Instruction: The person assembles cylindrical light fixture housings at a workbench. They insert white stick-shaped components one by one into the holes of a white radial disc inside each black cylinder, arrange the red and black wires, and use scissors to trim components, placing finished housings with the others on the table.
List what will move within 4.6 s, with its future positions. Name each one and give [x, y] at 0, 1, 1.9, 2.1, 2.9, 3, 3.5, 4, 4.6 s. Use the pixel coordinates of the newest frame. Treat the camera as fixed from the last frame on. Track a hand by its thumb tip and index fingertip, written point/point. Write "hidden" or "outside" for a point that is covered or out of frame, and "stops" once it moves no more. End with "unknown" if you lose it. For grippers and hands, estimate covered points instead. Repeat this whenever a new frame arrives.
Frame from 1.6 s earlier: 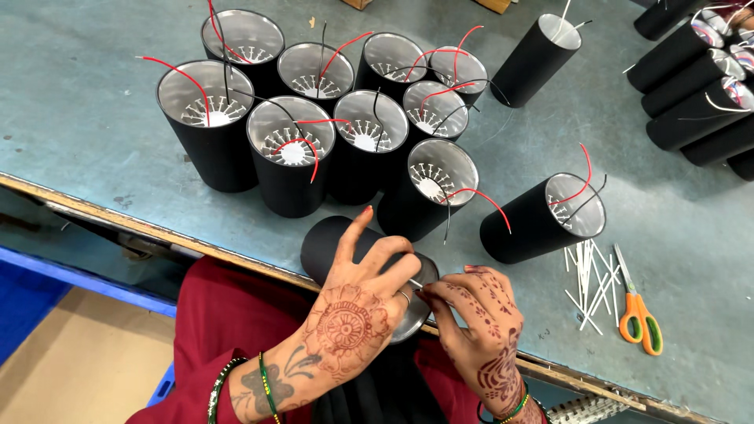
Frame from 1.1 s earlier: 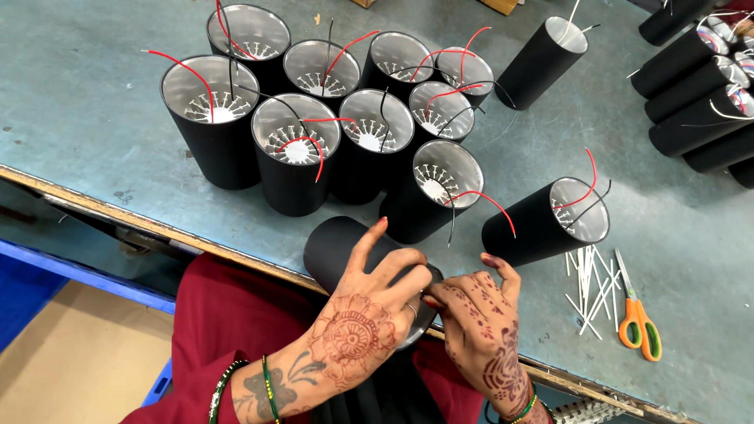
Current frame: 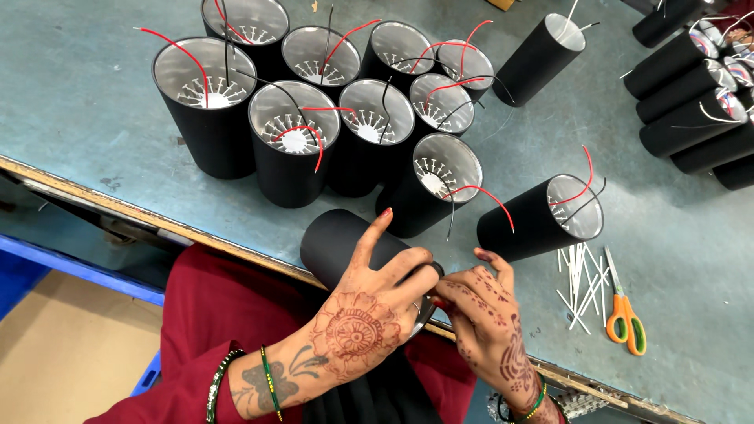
thin white sleeve stick: hidden hidden hidden hidden [425, 287] hidden hidden hidden [424, 257]
left hand: [409, 306]/[406, 306] [416, 305]/[420, 297] [415, 297]/[417, 290] [403, 304]/[398, 303] [411, 303]/[407, 302] [411, 300]/[412, 298] [409, 329]/[404, 314] [402, 298]/[401, 293] [358, 272]/[371, 262]
right hand: [449, 303]/[437, 288] [447, 308]/[433, 285] [440, 300]/[433, 287] [437, 306]/[422, 286] [446, 302]/[440, 286] [447, 301]/[441, 285] [447, 306]/[430, 285] [435, 301]/[422, 284] [463, 262]/[466, 242]

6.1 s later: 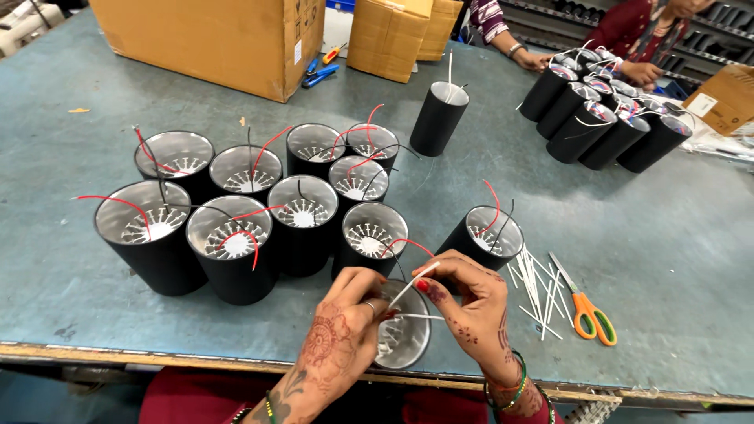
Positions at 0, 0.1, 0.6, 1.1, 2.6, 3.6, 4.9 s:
black cylindrical light housing: [389, 324] [397, 322] [373, 317] [376, 310] stops
orange-handled scissors: [582, 303] [582, 303] [582, 303] [582, 303] [502, 345] [469, 323] [461, 337]
thin white sleeve stick: [412, 284] [418, 279] [398, 262] [400, 270] [417, 271] [431, 281] [434, 291]
left hand: [380, 318]/[390, 307] [390, 314]/[398, 305] [374, 297]/[391, 256] [393, 279]/[394, 263] [409, 279]/[410, 270] [424, 288]/[425, 273] [419, 296]/[427, 289]
right hand: [423, 281]/[420, 273] [428, 276]/[426, 273] [408, 261]/[405, 255] [496, 281]/[497, 271] [492, 355]/[494, 336] [455, 360]/[477, 325] [444, 373]/[465, 361]

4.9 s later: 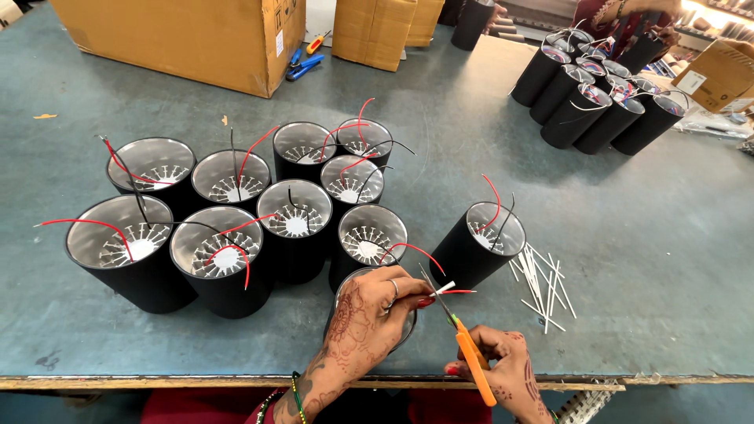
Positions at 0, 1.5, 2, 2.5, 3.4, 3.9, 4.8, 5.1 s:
orange-handled scissors: [463, 334] [463, 297] [473, 303] [453, 328] [466, 321] [474, 327] [452, 336] [449, 330]
thin white sleeve stick: [436, 292] [394, 328] [398, 321] [400, 312] [406, 308] [404, 312] [406, 321] [402, 320]
left hand: [420, 298]/[429, 290] [387, 331]/[392, 323] [393, 322]/[398, 313] [390, 316]/[410, 302] [400, 312]/[412, 301] [392, 313]/[409, 305] [396, 324]/[412, 309] [389, 319]/[406, 310]
right hand: [447, 369]/[468, 356] [492, 315]/[482, 296] [488, 325]/[495, 306] [452, 363]/[478, 326] [444, 356]/[472, 329] [454, 352]/[490, 325] [436, 356]/[475, 346] [428, 367]/[471, 328]

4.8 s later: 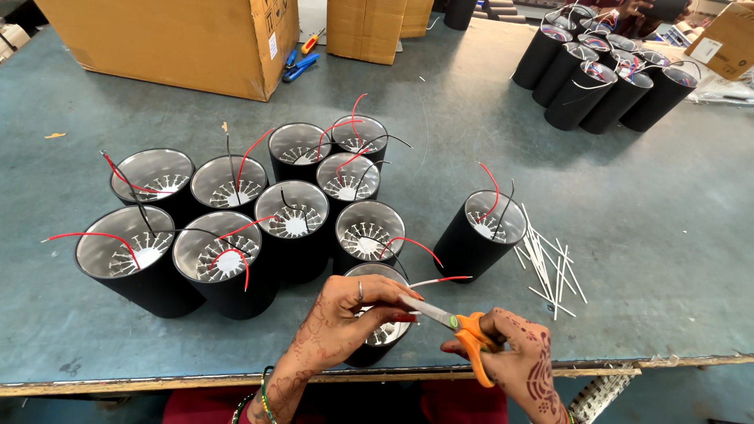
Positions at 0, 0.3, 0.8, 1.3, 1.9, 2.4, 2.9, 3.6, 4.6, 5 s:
orange-handled scissors: [461, 326] [457, 320] [453, 322] [450, 324] [450, 323] [448, 324] [456, 319] [448, 318] [518, 317] [471, 291]
thin white sleeve stick: [411, 313] [407, 313] hidden hidden hidden hidden hidden [385, 307] [406, 295] [406, 295]
left hand: [402, 317]/[416, 301] [395, 312]/[411, 303] [392, 314]/[414, 304] [393, 313]/[416, 301] [402, 316]/[416, 302] [397, 313]/[414, 300] [395, 307]/[409, 298] [382, 314]/[412, 299] [363, 296]/[377, 269] [353, 317]/[351, 302]
right hand: [446, 347]/[484, 336] [438, 358]/[479, 318] [433, 353]/[474, 317] [433, 356]/[470, 330] [429, 366]/[473, 315] [434, 351]/[482, 328] [433, 355]/[477, 309] [429, 352]/[473, 315] [532, 351]/[549, 321] [489, 308]/[486, 298]

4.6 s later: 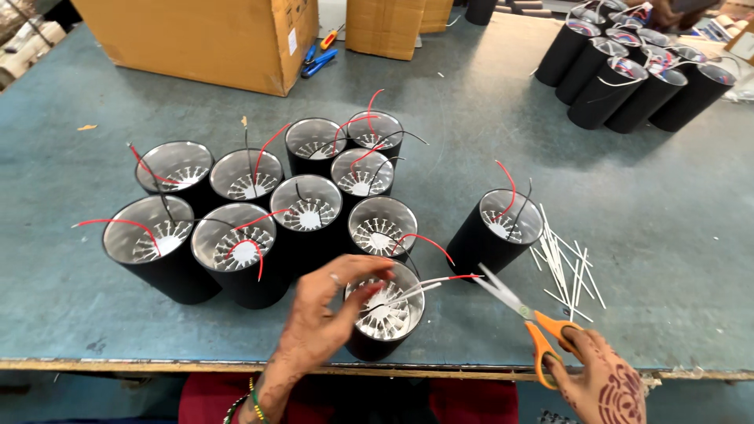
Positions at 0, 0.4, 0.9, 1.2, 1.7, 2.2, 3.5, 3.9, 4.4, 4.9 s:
orange-handled scissors: [531, 319] [484, 291] [496, 306] stops
left hand: [374, 291]/[388, 265] [363, 311]/[362, 297] [381, 310]/[383, 295] [394, 300]/[393, 288] [396, 294]/[404, 282] [393, 297]/[395, 282] [398, 297]/[405, 286] [405, 296]/[405, 290] stops
right hand: [545, 355]/[564, 325] [502, 309]/[499, 299] [418, 304]/[395, 291] [429, 292]/[411, 282] [439, 286]/[415, 277] [429, 293]/[421, 285] [431, 288]/[420, 275] [445, 281]/[420, 269] [444, 279]/[419, 270] [441, 278]/[429, 271]

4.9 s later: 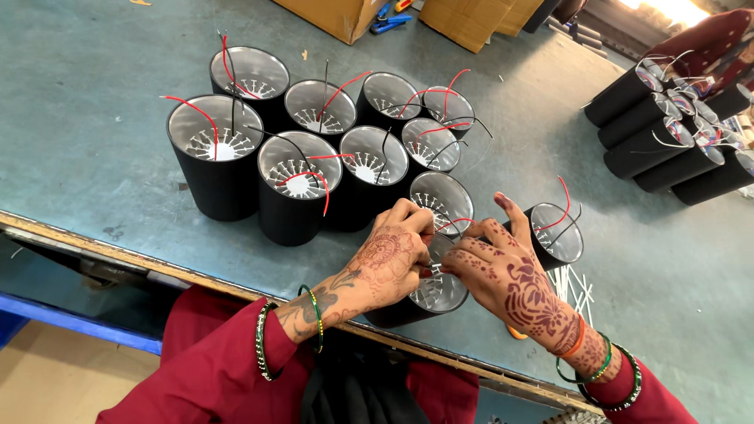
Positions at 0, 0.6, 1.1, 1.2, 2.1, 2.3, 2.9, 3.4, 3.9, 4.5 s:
thin white sleeve stick: hidden hidden hidden hidden hidden hidden hidden hidden [527, 317] [508, 269]
left hand: [415, 276]/[422, 272] [410, 272]/[420, 269] [400, 273]/[406, 269] [400, 273]/[407, 266] [401, 269]/[402, 259] [411, 247]/[412, 238] [394, 244]/[403, 239] [362, 235]/[373, 229] [391, 259]/[401, 245] [353, 244]/[360, 232]
right hand: [457, 271]/[448, 261] [449, 273]/[436, 250] [488, 257]/[474, 243] [481, 254]/[472, 244] [458, 252]/[445, 233] [445, 246]/[452, 216] [392, 274]/[389, 261] [366, 282]/[366, 274] [532, 305]/[530, 296] [507, 284]/[506, 283]

